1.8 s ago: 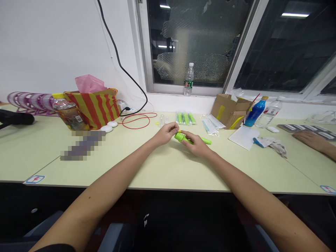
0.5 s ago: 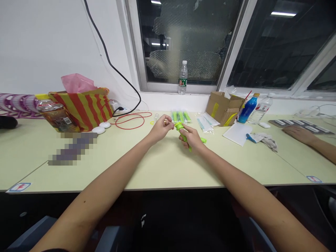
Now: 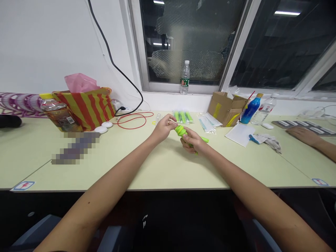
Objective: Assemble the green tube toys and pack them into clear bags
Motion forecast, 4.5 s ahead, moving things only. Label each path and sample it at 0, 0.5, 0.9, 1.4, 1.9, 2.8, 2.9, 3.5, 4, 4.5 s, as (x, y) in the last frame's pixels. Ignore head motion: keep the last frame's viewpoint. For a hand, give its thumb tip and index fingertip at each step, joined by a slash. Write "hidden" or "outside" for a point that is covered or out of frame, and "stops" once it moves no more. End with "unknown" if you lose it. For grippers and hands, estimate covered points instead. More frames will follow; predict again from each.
green tube toy handle: (185, 137) (188, 134) (187, 136) (188, 136) (190, 136) (189, 141) (189, 141) (191, 142) stops
left hand: (178, 125)/(176, 123) (180, 127)/(179, 122) (177, 126)/(175, 123) (178, 126)/(179, 121) (183, 131)/(179, 124) (184, 129)/(181, 124) (185, 129)/(183, 124) (186, 132)/(185, 126) (185, 136)/(183, 129) (184, 134)/(184, 125)
right hand: (182, 135)/(177, 130) (183, 129)/(186, 122) (185, 136)/(179, 127) unknown

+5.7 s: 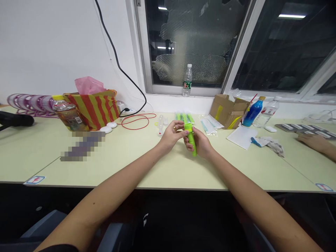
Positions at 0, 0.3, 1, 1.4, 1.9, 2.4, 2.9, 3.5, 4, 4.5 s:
green tube toy handle: (192, 139) (192, 140) (194, 140) (193, 141) (191, 147) (192, 147) (194, 144) stops
small white toy insert: (160, 130) (160, 130) (163, 127) (164, 126) (179, 131) (182, 129) (186, 124) (185, 125) (184, 127) (185, 128)
clear plastic toy cap: (161, 119) (161, 119) (161, 119) (161, 119) (161, 119) (161, 119) (161, 119) (163, 119) (169, 114) (184, 124)
left hand: (187, 131)/(183, 124) (188, 131)/(185, 125) (169, 123)/(170, 121) (167, 128)/(167, 125) (179, 126)/(172, 123) (178, 128)/(179, 126) (162, 124)/(160, 115) (164, 127)/(164, 119) (173, 118)/(165, 113) (186, 128)/(181, 119)
right hand: (192, 127)/(188, 133) (193, 129)/(189, 135) (193, 130)/(189, 134) (188, 132)/(186, 135) (183, 138)/(183, 141) (184, 136)/(185, 139) (188, 132)/(187, 135) (188, 134)/(186, 136) (186, 134)/(185, 137) (185, 137)/(188, 134)

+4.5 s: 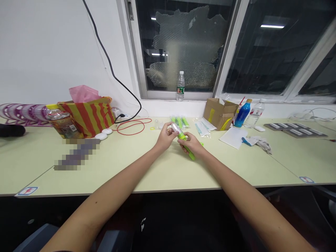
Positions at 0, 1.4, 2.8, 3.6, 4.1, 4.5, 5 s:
green tube toy handle: (186, 146) (185, 144) (187, 148) (180, 138) (181, 144) (184, 139) (183, 141)
clear plastic toy cap: (175, 128) (176, 126) (182, 127) (174, 122) (177, 126) (180, 124) (181, 124)
left hand: (179, 132)/(174, 123) (182, 131)/(181, 131) (184, 133)/(186, 130) (176, 108)/(172, 118) (184, 105)/(175, 120) (179, 109)/(177, 119) (187, 113)/(182, 118)
right hand: (178, 140)/(181, 137) (179, 136)/(179, 139) (177, 143)/(182, 147) (174, 141)/(179, 142) (173, 150)/(181, 151) (179, 138)/(184, 141) (175, 143)/(180, 145)

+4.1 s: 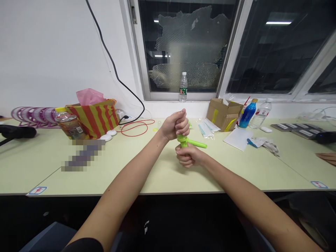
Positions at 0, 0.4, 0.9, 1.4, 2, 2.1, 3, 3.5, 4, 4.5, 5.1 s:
green tube toy handle: (184, 146) (187, 140) (186, 142) (168, 136) (175, 123) (176, 123) (177, 125) (184, 133) (190, 135) (192, 136) (188, 158)
clear plastic toy cap: (181, 129) (183, 126) (183, 127) (162, 119) (155, 123) (155, 123) (159, 122) (166, 127) (175, 130) (179, 132) (179, 136)
clear packaging bag: (205, 130) (205, 130) (205, 130) (203, 127) (199, 126) (199, 126) (195, 129) (189, 133) (189, 135) (190, 135) (188, 158)
left hand: (187, 107)/(178, 121) (182, 110)/(180, 121) (190, 114)/(185, 120) (167, 121)/(166, 122) (160, 118)/(159, 121) (161, 118)/(159, 121) (165, 122)/(159, 120) (171, 125)/(167, 127) (175, 128)/(174, 126) (178, 129)/(173, 128) (176, 128)/(176, 128)
right hand: (176, 152)/(184, 153) (182, 140)/(187, 143) (178, 144)/(184, 147) (199, 130)/(206, 126) (203, 136)/(207, 123) (202, 138)/(207, 124) (205, 139)/(204, 129) (200, 140)/(199, 132) (198, 140)/(197, 132) (195, 141)/(196, 137) (178, 144)/(181, 142)

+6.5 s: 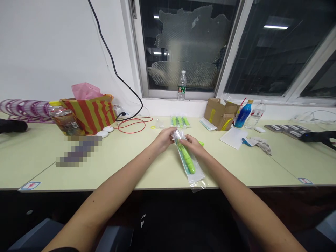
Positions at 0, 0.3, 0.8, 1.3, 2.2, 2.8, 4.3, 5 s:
green tube toy handle: (186, 157) (188, 160) (185, 158) (183, 165) (188, 165) (187, 166) (189, 162) (190, 162)
clear plastic toy cap: (177, 137) (178, 138) (183, 134) (183, 140) (186, 139) (186, 140) (187, 137) (186, 137)
left hand: (178, 128)/(178, 131) (177, 131)/(176, 130) (180, 127)/(181, 130) (183, 134)/(183, 134) (184, 134)/(184, 132) (182, 135)/(183, 135) (182, 131)/(178, 129) (182, 134)/(183, 133)
right hand: (179, 140)/(181, 141) (180, 139)/(181, 141) (182, 136)/(184, 138) (186, 135)/(187, 137) (191, 136)/(190, 133) (193, 135)/(190, 134) (193, 139)/(195, 130) (191, 135)/(191, 129)

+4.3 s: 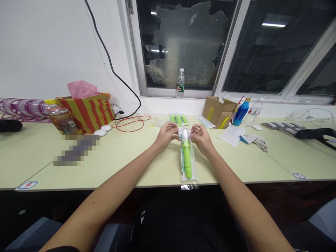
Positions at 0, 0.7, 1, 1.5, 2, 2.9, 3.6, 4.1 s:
left hand: (180, 129)/(176, 127) (181, 132)/(182, 131) (179, 128)/(178, 129) (177, 127)/(177, 126) (179, 127)/(178, 128) (184, 133)/(181, 133) (184, 133)/(183, 131) (183, 133)/(183, 134)
right hand: (191, 137)/(193, 128) (189, 133)/(189, 127) (183, 138)/(184, 128) (184, 137)/(184, 126) (185, 137)/(185, 126) (186, 132)/(186, 130) (189, 133)/(188, 131) (192, 136)/(190, 135)

